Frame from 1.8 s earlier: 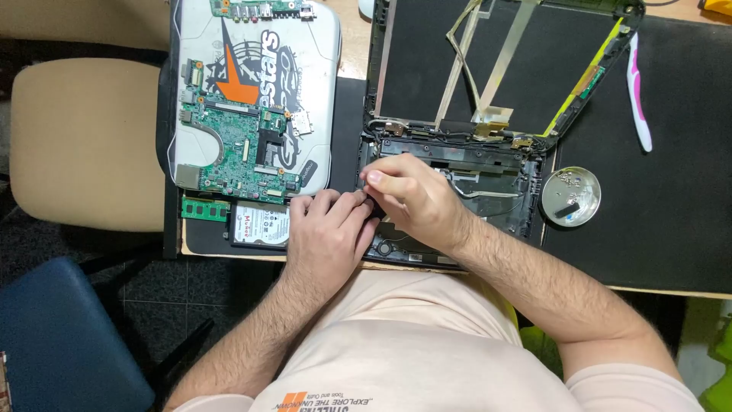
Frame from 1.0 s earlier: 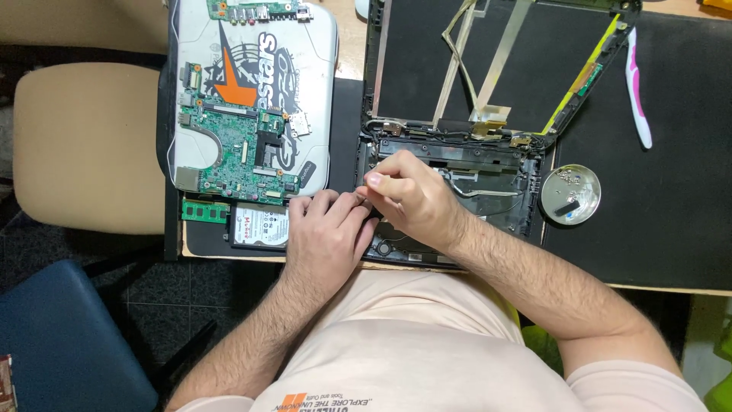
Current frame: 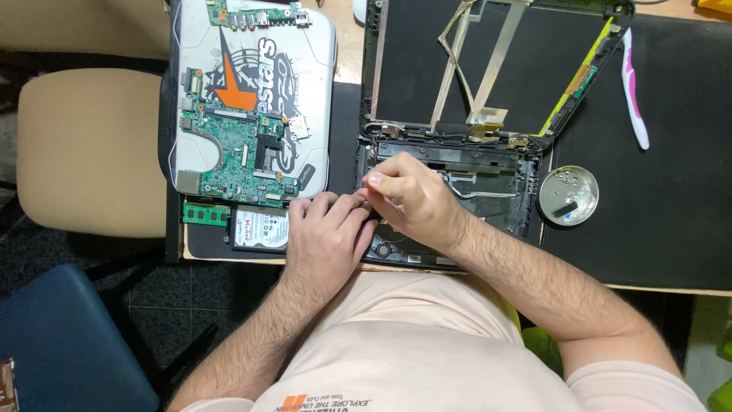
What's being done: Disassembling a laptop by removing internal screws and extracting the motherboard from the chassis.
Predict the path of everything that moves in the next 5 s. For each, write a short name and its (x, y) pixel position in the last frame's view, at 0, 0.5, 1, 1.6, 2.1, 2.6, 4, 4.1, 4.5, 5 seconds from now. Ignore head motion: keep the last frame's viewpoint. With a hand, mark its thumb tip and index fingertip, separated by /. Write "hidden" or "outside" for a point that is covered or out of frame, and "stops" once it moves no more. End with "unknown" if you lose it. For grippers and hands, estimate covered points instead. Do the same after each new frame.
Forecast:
orange-red screwdriver: (366, 187) (362, 189) (366, 187) (363, 184) (364, 189) (368, 185) (477, 158) (509, 170) (459, 178) (449, 174)
left hand: (371, 216)/(367, 212) (372, 217)/(369, 210) (371, 217)/(367, 211) (373, 217)/(369, 209) (372, 217)/(369, 210) (373, 218)/(371, 211) (370, 224)/(365, 212) (359, 226)/(353, 226) (366, 244)/(358, 243) (372, 243)/(364, 240)
right hand: (368, 189)/(368, 180) (364, 191)/(358, 186) (369, 188)/(369, 180) (366, 189)/(363, 180) (367, 189)/(367, 181) (364, 188)/(363, 177) (457, 173)/(512, 133) (489, 178)/(546, 149) (442, 189)/(484, 161) (436, 182)/(478, 159)

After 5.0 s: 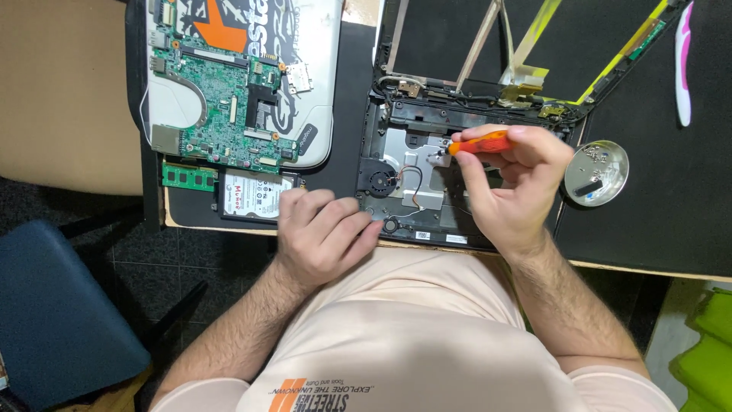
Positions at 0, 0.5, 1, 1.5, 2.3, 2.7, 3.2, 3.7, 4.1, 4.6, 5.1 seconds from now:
orange-red screwdriver: (476, 144) (480, 158) (476, 159) (483, 168) (466, 180) (439, 190) (380, 191) (378, 192) (377, 194) (371, 199) (366, 199)
left hand: (381, 220)/(371, 216) (407, 194)/(419, 185) (419, 194)/(415, 186) (415, 197)/(406, 192) (412, 199)/(411, 191) (372, 206)/(355, 201) (373, 228)/(356, 202) (374, 226)/(358, 201) (375, 227)/(359, 200) (372, 225)/(362, 199) (375, 222)/(362, 206)
right hand: (458, 153)/(515, 128) (466, 169)/(522, 136) (461, 170)/(518, 136) (465, 178)/(527, 148) (447, 196)/(509, 166) (425, 201)/(480, 180) (377, 197)/(393, 185) (374, 195)/(388, 188) (373, 198)/(386, 189) (365, 199)/(373, 200) (366, 196)/(365, 192)

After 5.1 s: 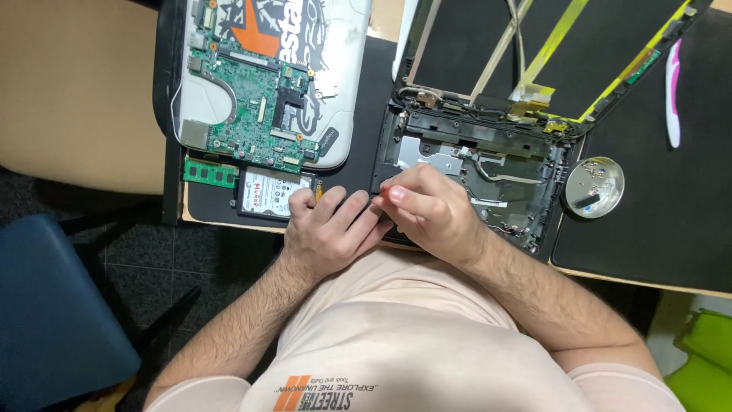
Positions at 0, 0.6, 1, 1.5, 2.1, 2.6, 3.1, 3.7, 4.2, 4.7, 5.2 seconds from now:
right hand: (383, 197)/(387, 190) (375, 206)/(371, 201) (377, 204)/(369, 204) (384, 201)/(383, 197) (382, 194)/(380, 187) (379, 194)/(378, 185) (377, 196)/(378, 180) (387, 193)/(381, 182) (386, 195)/(392, 192) (379, 196)/(377, 193) (378, 201)/(380, 202)

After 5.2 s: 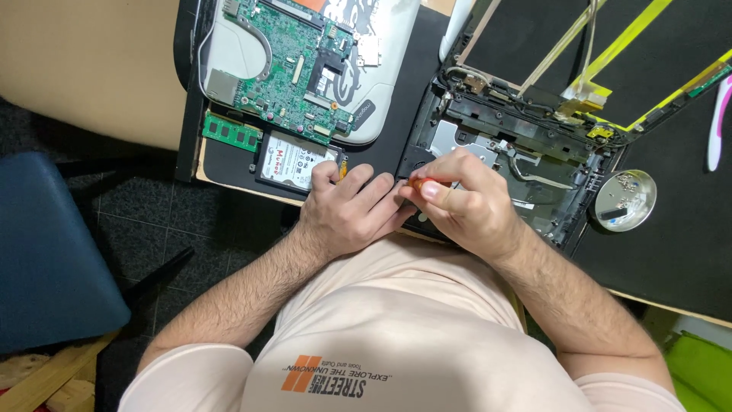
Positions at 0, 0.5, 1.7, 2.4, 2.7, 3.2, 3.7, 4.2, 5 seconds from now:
right hand: (413, 185)/(420, 185) (416, 183)/(416, 185) (413, 185)/(426, 184) (414, 188)/(410, 187) (410, 190)/(418, 190) (415, 190)/(432, 195) (418, 185)/(424, 188) (418, 182)/(435, 180) (407, 190)/(416, 184)

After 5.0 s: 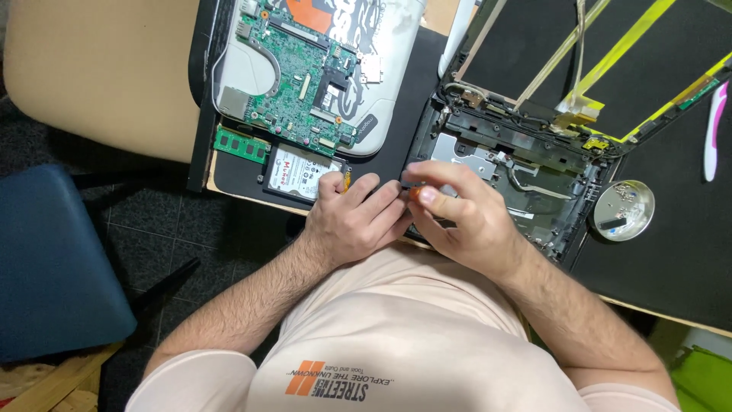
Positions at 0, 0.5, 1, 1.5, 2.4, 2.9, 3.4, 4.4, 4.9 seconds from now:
orange-red screwdriver: (417, 195) (429, 184) (416, 195) (550, 181) (679, 221) (659, 228) stops
green laptop motherboard: (294, 82) (294, 82) (294, 82) (294, 82) (294, 82) (294, 82) (295, 80) (464, 190) (532, 209)
left hand: (416, 213)/(403, 201) (414, 213)/(405, 197) (415, 211)/(402, 200) (420, 212)/(411, 194) (423, 215)/(403, 221) (421, 212)/(406, 214) (261, 129)/(244, 71) (430, 234)/(431, 214) (493, 262)/(483, 229)
right hand: (407, 198)/(415, 192) (421, 187)/(438, 178) (411, 196)/(414, 195) (530, 181)/(608, 164) (673, 228)/(702, 205) (615, 215)/(592, 233) (334, 162)/(329, 117) (472, 267)/(492, 241) (528, 273)/(556, 257)

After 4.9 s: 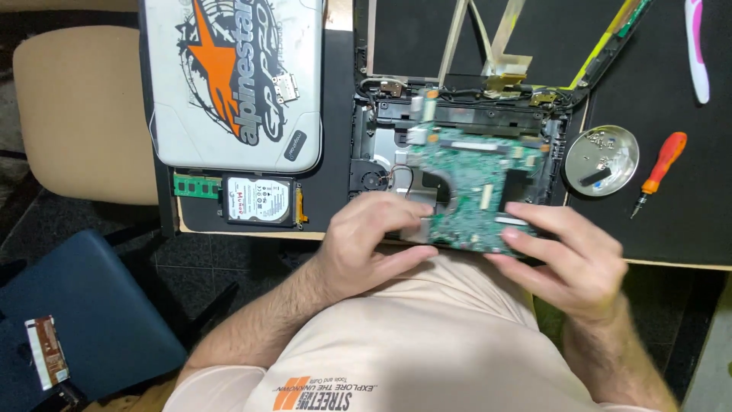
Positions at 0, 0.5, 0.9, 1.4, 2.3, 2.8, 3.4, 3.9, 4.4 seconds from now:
green laptop motherboard: (476, 190) (513, 194) (487, 187) (472, 166) (429, 159) (409, 171) stops
thin red and black fan cable: (406, 171) (407, 172) (407, 173) (395, 177) (377, 175) stops
left hand: (437, 255)/(417, 225) (401, 188)/(401, 202) (408, 197)/(404, 196) (379, 202)/(381, 201) (368, 193)/(364, 174) (344, 183)/(344, 157) (365, 192)/(354, 176) (358, 179)/(355, 181) (341, 177)/(337, 174)
right hand: (488, 256)/(510, 236) (526, 253)/(552, 242) (508, 244)/(526, 228) (511, 221)/(521, 204) (463, 209)/(471, 190) (427, 223)/(436, 199) stops

